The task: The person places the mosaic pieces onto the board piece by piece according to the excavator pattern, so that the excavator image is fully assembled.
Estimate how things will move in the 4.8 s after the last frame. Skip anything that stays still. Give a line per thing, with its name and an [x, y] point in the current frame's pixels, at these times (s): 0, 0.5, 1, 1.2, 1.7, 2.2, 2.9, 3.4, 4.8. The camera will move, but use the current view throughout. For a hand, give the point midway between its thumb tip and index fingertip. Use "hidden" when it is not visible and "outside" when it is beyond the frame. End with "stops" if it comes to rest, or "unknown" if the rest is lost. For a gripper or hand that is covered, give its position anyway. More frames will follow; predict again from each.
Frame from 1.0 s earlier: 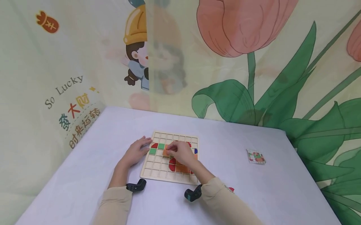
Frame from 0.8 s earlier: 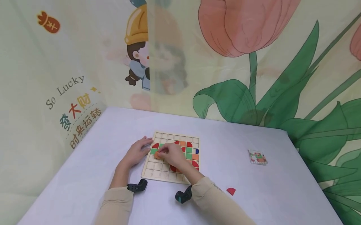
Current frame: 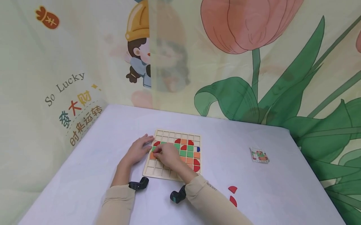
red quarter-circle tile: [232, 189] [232, 189] [232, 189] [232, 189] [232, 187] [222, 170] [222, 163] [196, 156] [152, 162]
red quarter-circle tile: [233, 201] [233, 201] [233, 201] [233, 201] [230, 191] [219, 174] stops
right hand: [152, 155] [154, 156] [194, 166] [219, 182] [223, 190] [215, 176] [218, 166] [191, 159] [149, 166]

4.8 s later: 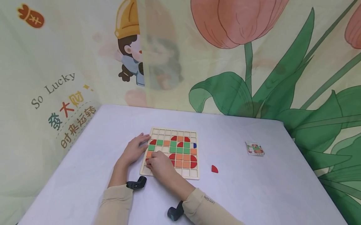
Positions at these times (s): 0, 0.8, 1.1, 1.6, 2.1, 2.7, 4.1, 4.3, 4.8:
red quarter-circle tile: [214, 169] [214, 169] [214, 169] [214, 169] [214, 169] [213, 167] [176, 153] [169, 156] [156, 161]
right hand: [145, 165] [144, 163] [145, 163] [150, 163] [203, 162] [210, 168] [173, 155] [166, 156] [154, 161]

